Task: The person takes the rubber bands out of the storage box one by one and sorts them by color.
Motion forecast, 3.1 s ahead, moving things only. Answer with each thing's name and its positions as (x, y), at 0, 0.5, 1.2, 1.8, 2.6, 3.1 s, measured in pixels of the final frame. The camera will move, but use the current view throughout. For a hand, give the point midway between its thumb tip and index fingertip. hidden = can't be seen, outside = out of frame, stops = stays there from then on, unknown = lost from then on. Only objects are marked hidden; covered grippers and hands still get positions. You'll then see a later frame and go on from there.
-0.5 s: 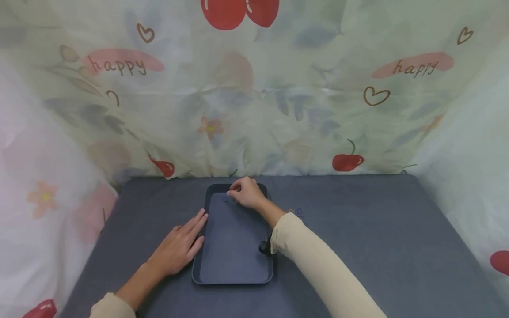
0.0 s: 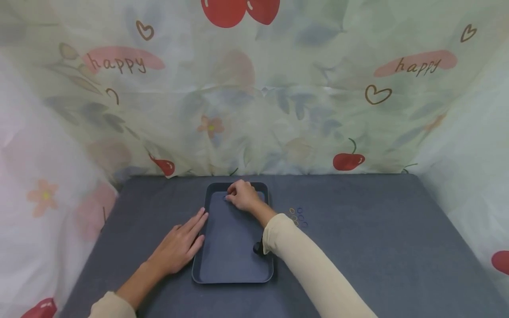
dark blue rubber band: (227, 199) (226, 199) (227, 199) (241, 188) (275, 192) (295, 205)
right hand: (228, 193) (226, 194) (227, 194) (241, 187) (276, 192) (296, 205)

